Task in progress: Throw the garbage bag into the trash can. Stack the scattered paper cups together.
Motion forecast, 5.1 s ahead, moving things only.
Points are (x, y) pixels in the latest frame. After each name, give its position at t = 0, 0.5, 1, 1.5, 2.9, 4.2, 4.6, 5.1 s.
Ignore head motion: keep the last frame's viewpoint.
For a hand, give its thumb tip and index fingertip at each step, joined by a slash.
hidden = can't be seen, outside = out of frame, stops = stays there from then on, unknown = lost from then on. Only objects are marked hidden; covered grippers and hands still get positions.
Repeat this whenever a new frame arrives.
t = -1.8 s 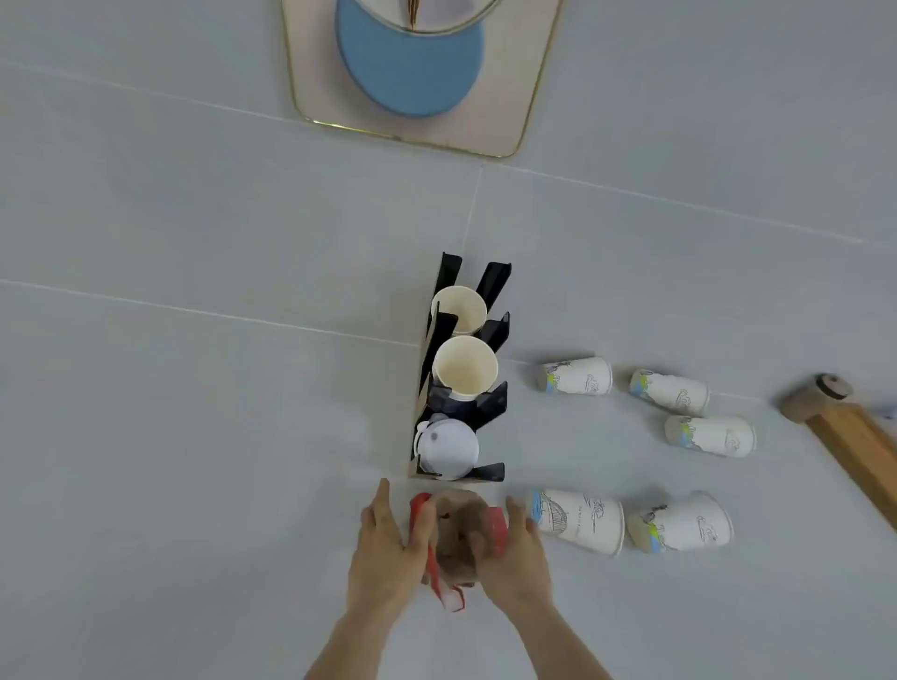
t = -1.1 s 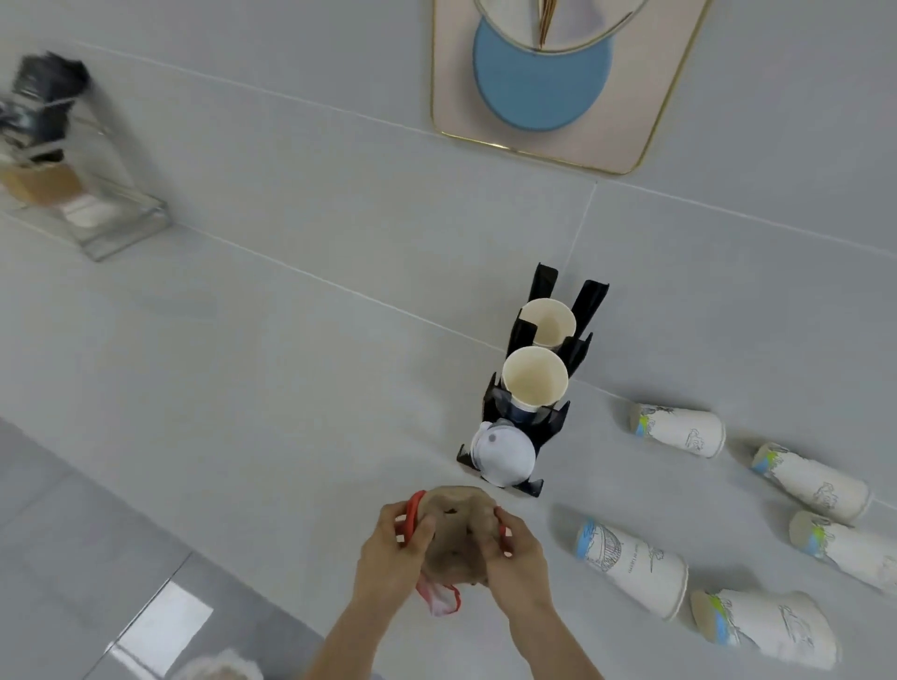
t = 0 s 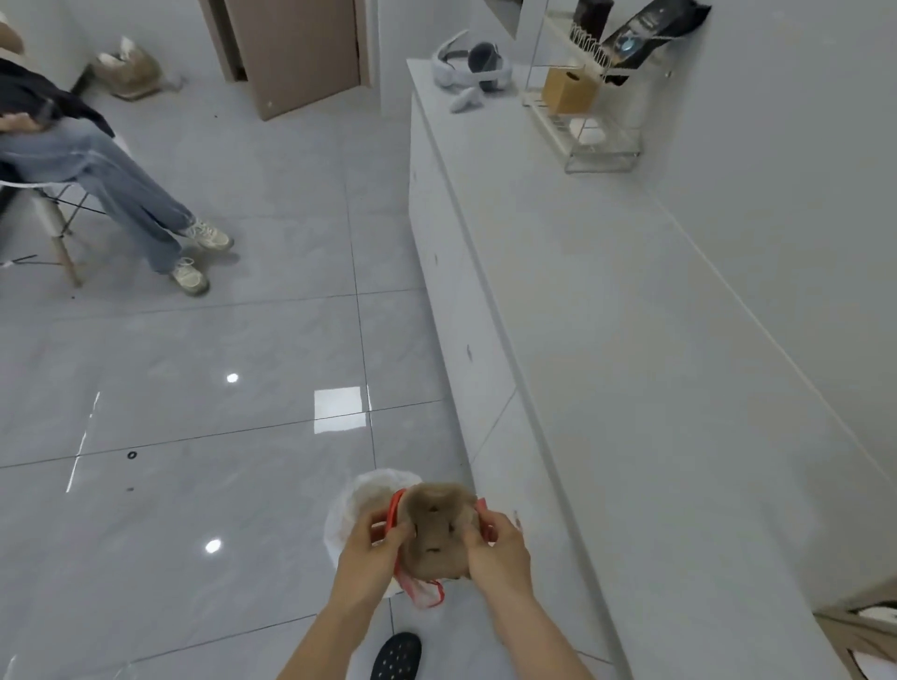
garbage bag with red handles and brown pulp tray: (436, 534) (398, 514) (398, 514) hidden hidden hidden hidden hidden
left hand: (406, 527)/(403, 518) (377, 460)/(341, 432) (503, 419)/(480, 356) (786, 539)/(767, 437) outside outside outside outside
right hand: (468, 513)/(472, 509) (445, 478)/(482, 457) (530, 440)/(578, 401) (853, 597)/outside outside outside outside outside

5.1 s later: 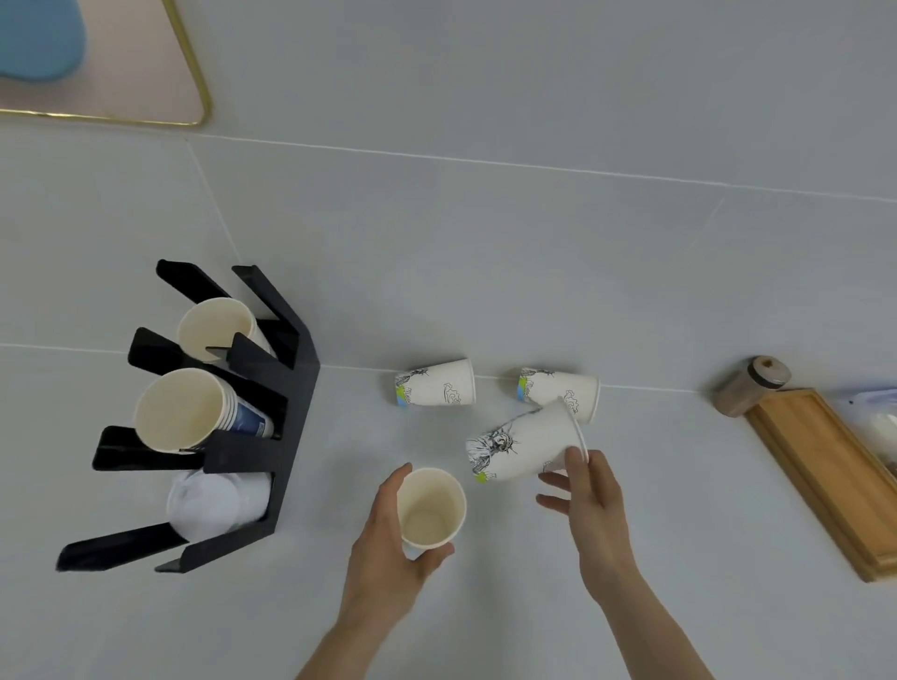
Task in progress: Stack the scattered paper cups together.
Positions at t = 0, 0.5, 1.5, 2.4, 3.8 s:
white printed paper cup: (428, 516) (423, 518) (412, 471) (422, 501) (431, 484)
white printed paper cup: (528, 443) (426, 508) (414, 464) hidden hidden
white printed paper cup: (436, 386) (436, 386) (436, 386) (433, 475) hidden
white printed paper cup: (559, 391) (559, 391) (559, 391) (559, 391) (462, 423)
left hand: (454, 548)/(409, 466) (464, 559)/(398, 458) (433, 499)/(398, 423) (457, 510)/(399, 423) (463, 496)/(416, 417)
right hand: (573, 453)/(559, 471) (453, 518)/(468, 460) (460, 397)/(461, 401) (439, 472)/(453, 419) (499, 435)/(496, 438)

